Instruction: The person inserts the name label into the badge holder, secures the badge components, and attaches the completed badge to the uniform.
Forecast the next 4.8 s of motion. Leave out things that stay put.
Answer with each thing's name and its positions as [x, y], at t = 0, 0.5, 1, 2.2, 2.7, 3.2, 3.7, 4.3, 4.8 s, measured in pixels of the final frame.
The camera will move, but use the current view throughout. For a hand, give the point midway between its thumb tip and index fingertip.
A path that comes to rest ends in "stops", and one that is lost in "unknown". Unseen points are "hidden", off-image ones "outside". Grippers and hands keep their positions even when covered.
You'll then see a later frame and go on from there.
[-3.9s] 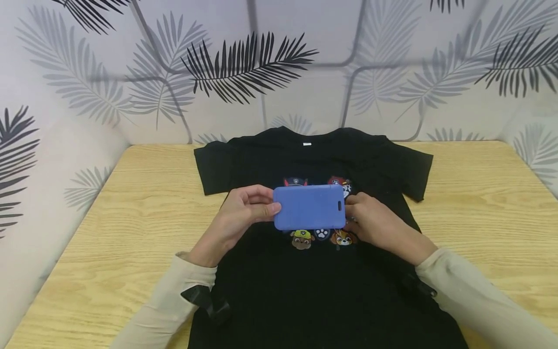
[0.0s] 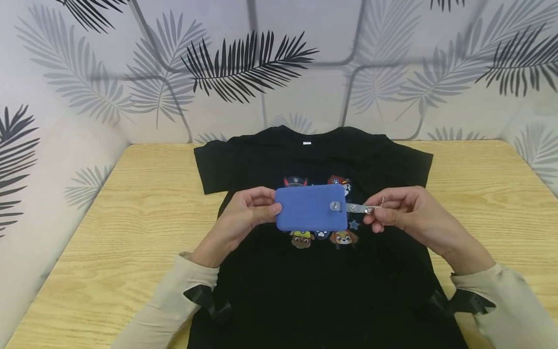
blue badge holder with pin clip: [311, 207] [318, 218] [317, 219] [312, 249] [310, 246] [310, 246] [311, 243] stops
left hand: [283, 202] [294, 216] [298, 215] [312, 233] [312, 227] stops
right hand: [365, 207] [360, 207] [348, 207] [329, 211] [323, 211] [319, 213] [314, 215] [312, 212] [312, 210]

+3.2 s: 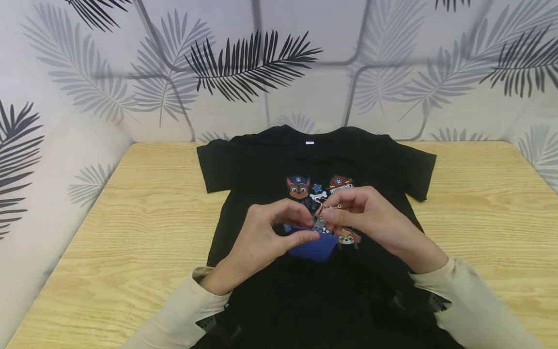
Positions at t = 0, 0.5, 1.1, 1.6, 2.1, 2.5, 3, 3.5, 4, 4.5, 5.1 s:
right hand: [322, 212] [317, 215] [315, 212] [315, 210] [313, 211] [312, 212] [311, 212] [311, 213] [311, 212] [313, 207] [315, 208]

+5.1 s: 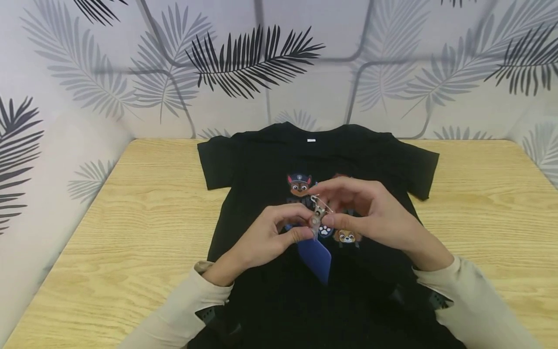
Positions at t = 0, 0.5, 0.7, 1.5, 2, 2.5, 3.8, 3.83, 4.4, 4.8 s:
blue badge holder with pin clip: [314, 255] [307, 255] [309, 257] [320, 246] [317, 242] [307, 248] [318, 271] [318, 271] [305, 274] [311, 241]
left hand: [315, 226] [312, 225] [312, 227] [318, 214] [310, 208] [305, 210] [298, 213] [298, 213] [302, 206] [303, 200]
right hand: [317, 207] [322, 206] [320, 204] [339, 201] [327, 208] [318, 211] [321, 216] [321, 216] [320, 212] [342, 190]

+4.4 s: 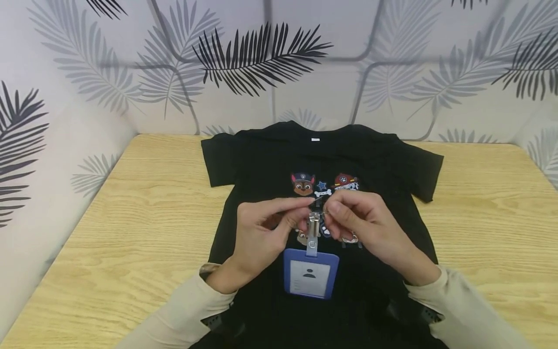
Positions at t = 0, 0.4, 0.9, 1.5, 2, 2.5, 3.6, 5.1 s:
blue badge holder with pin clip: [310, 273] [316, 241] [332, 228] [358, 216] [353, 225] stops
left hand: [308, 205] [308, 199] [324, 176] [346, 162] [346, 170] [347, 178] [343, 177] [350, 177]
right hand: [326, 212] [348, 190] [376, 167] [362, 170] [359, 177] [361, 176] [360, 172] [360, 170]

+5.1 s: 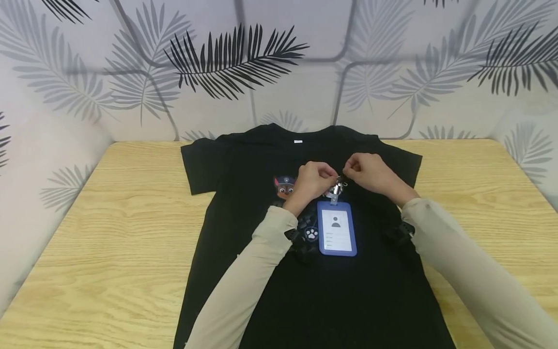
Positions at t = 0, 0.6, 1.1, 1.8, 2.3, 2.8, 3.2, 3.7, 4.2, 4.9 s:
left hand: [334, 177] [335, 172] [337, 172] [338, 175] [338, 175] [338, 175] [335, 179] [336, 179] [337, 180] [316, 177]
right hand: [343, 170] [344, 174] [348, 185] [344, 188] [344, 187] [344, 189] [345, 187] [343, 187] [343, 189] [352, 189]

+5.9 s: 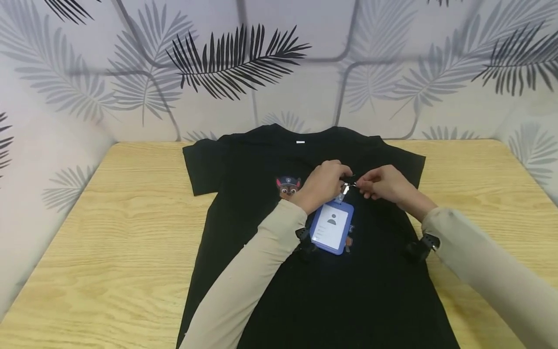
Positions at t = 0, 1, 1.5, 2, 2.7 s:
blue badge holder with pin clip: [331, 226] [346, 229] [346, 230] [348, 227] [350, 225]
left hand: [342, 179] [343, 182] [343, 181] [332, 177] [325, 179]

